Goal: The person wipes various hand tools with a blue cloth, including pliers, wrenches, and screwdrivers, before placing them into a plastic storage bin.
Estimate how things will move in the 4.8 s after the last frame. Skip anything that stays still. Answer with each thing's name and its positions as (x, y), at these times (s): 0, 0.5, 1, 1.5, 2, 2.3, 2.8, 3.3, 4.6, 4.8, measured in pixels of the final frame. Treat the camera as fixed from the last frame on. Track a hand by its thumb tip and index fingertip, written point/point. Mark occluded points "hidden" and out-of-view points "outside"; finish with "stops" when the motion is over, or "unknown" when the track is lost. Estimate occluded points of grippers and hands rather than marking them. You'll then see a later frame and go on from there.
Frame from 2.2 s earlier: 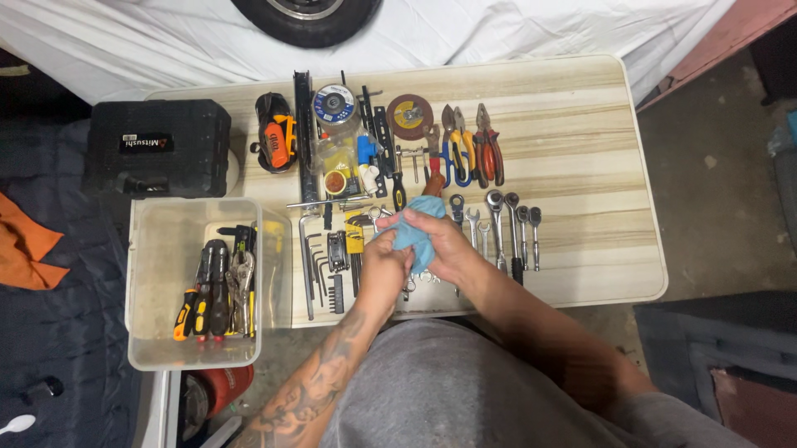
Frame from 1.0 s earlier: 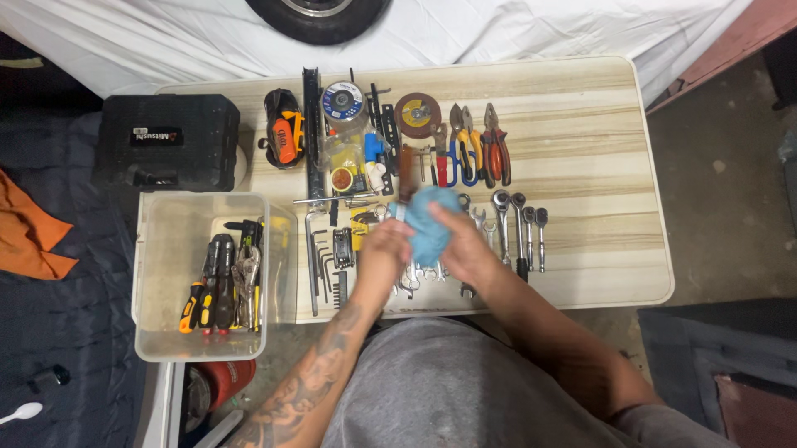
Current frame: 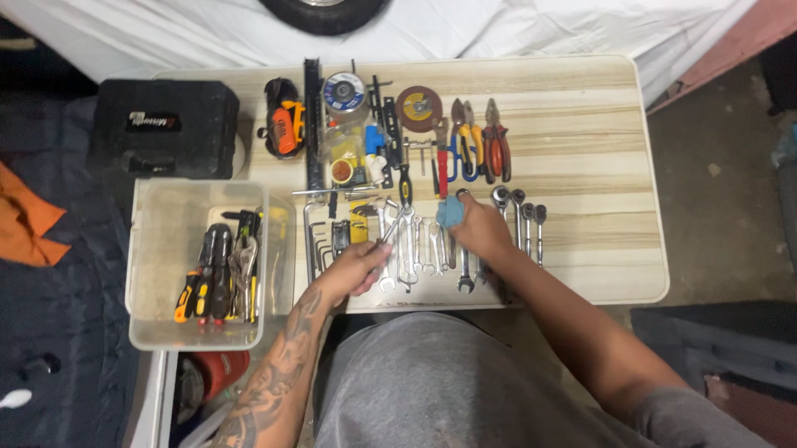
blue cloth: (451, 213) (441, 240) stops
brown-handled screwdriver: (389, 234) (344, 233) (234, 264) (229, 265) (235, 250) (217, 253) stops
orange-and-black screwdriver: (191, 283) (191, 283) (191, 283) (191, 283) (191, 283) (191, 283) (189, 278) (181, 280) (212, 234) (213, 238)
left hand: (389, 248)/(388, 264) (345, 240)/(353, 238) (226, 273)/(245, 279) (213, 286)/(208, 260) (226, 288)/(216, 269) (219, 306)/(220, 299) (203, 330)/(201, 338) (198, 329)/(197, 337) (237, 302)/(206, 271) (244, 297)/(217, 271)
right hand: (449, 229)/(458, 206) (362, 245)/(362, 233) (234, 297)/(243, 275) (233, 260)/(240, 254) (238, 212)/(248, 206) (222, 226)/(230, 219) (202, 305)/(195, 293) (196, 312)/(179, 295) (203, 216)/(222, 226) (197, 223)/(225, 227)

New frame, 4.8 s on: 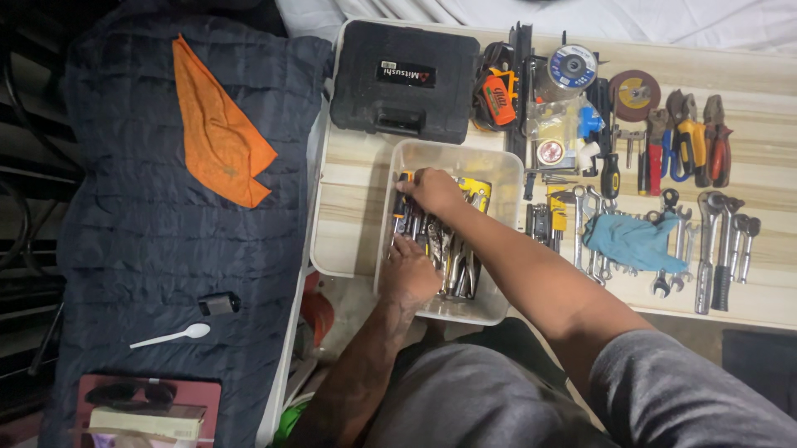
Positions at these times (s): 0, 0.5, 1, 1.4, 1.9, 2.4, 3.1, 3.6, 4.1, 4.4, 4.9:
blue cloth: (633, 243) (633, 243) (633, 243) (633, 243) (633, 243) (643, 228) (656, 177) (619, 221) (689, 203) (646, 236) (644, 228)
long black-and-yellow screwdriver: (611, 154) (611, 154) (611, 154) (605, 160) (616, 202) (629, 202) (650, 245) (634, 256) (694, 274) (674, 260) (640, 227)
left hand: (438, 267)/(404, 236) (434, 275)/(412, 244) (542, 230)/(542, 203) (606, 256)/(598, 235) (623, 205)/(609, 198) (620, 199)/(625, 220) (634, 235)/(630, 269) (619, 253)/(620, 283) (672, 267)/(674, 304) (654, 257)/(660, 281) (617, 233)/(622, 219)
right hand: (397, 184)/(416, 192) (418, 218)/(424, 214) (554, 199)/(556, 193) (597, 188)/(614, 189) (621, 230)/(618, 226) (679, 207)/(664, 204) (733, 155)/(698, 148) (673, 193)/(642, 196) (764, 171)/(717, 178) (699, 221)/(663, 216) (665, 247)/(656, 216)

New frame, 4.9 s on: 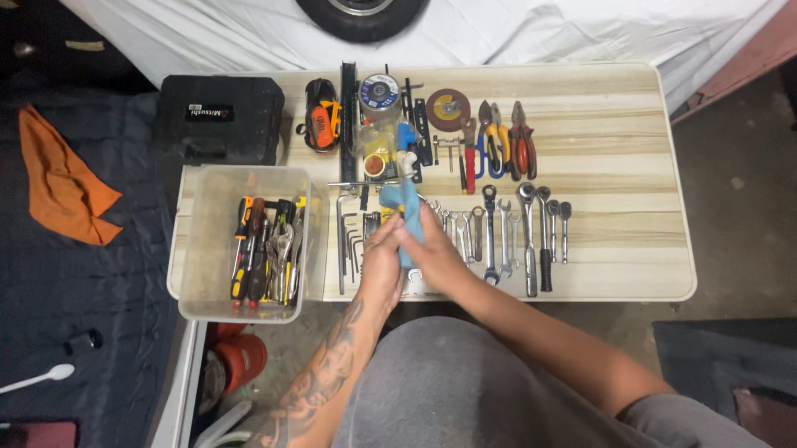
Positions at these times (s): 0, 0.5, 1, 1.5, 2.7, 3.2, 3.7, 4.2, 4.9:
blue cloth: (406, 218) (428, 253) (464, 210) (480, 202) (467, 192) (461, 210) (455, 182) (474, 199) (453, 177)
long black-and-yellow screwdriver: (401, 218) (405, 227) (417, 242) (414, 221) (435, 237) (441, 239) (430, 235) (422, 229) (435, 232)
left hand: (394, 226)/(406, 214) (401, 234)/(410, 216) (405, 243)/(410, 257) (401, 237)/(411, 241) (425, 248)/(432, 264) (429, 252)/(425, 257) (422, 248)/(420, 254) (406, 248)/(414, 260) (428, 242)/(432, 259)
right hand: (402, 231)/(404, 206) (414, 249)/(430, 238) (437, 248)/(423, 241) (502, 178)/(490, 182) (502, 154)/(475, 160) (444, 194)/(457, 194) (456, 199)/(459, 193) (509, 170)/(487, 171) (468, 194)/(467, 175)

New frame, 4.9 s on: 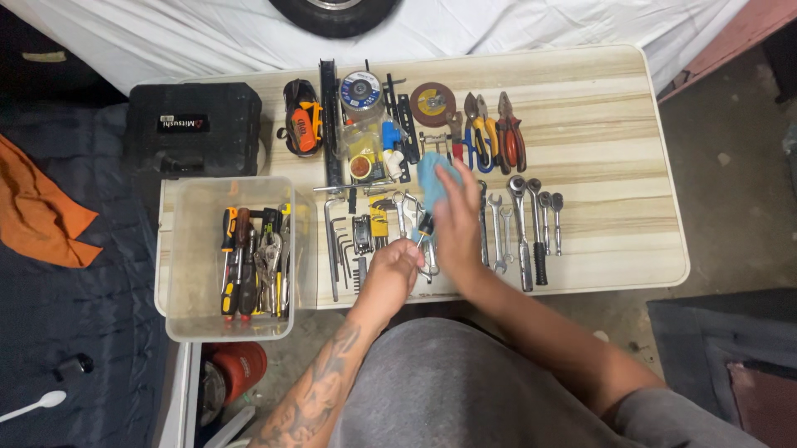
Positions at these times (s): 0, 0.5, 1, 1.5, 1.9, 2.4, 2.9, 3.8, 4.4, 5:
blue cloth: (435, 182) (463, 192) (465, 194) (449, 198) (430, 224) (464, 176) (458, 189) (452, 210) (423, 240) (434, 239)
long black-and-yellow screwdriver: (420, 240) (423, 238) (424, 232) (416, 231) (423, 244) (416, 233) (416, 234) (429, 244) (375, 226) (273, 237)
left hand: (414, 248)/(420, 265) (417, 248)/(423, 263) (414, 246)/(423, 260) (407, 240)/(414, 255) (414, 244)/(421, 258) (408, 239)/(416, 256) (417, 236)/(425, 219) (430, 245)/(442, 250) (376, 239)/(384, 235) (276, 249)/(284, 251)
right hand: (451, 200)/(449, 179) (488, 171)/(468, 168) (481, 152)/(474, 147) (448, 205)/(447, 182) (427, 230)/(429, 199) (479, 153)/(478, 132) (452, 190)/(457, 166) (434, 194)/(441, 187) (421, 217)/(424, 205) (290, 293)/(294, 291)

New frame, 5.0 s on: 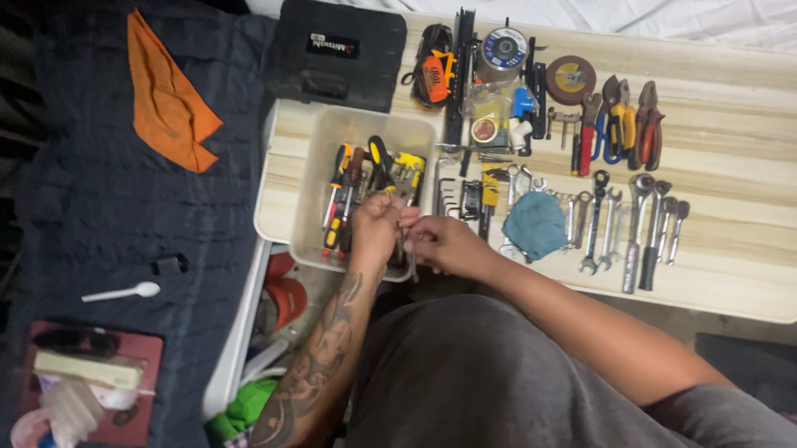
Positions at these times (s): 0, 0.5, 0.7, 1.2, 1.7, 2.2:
blue cloth: (536, 225) (536, 225) (536, 225) (536, 225) (513, 237) (527, 241)
long black-and-yellow screwdriver: (392, 187) (363, 190) (364, 195) (360, 189) stops
left hand: (399, 200)/(405, 203) (357, 210)/(362, 212) (350, 214)/(360, 206) (354, 201)/(356, 203) (463, 207)/(467, 202) (552, 212)/(549, 205)
right hand: (411, 245)/(413, 245) (356, 226)/(354, 231) (353, 227)/(359, 231) (358, 200)/(363, 202) (513, 199)/(509, 200) (596, 182)/(587, 184)

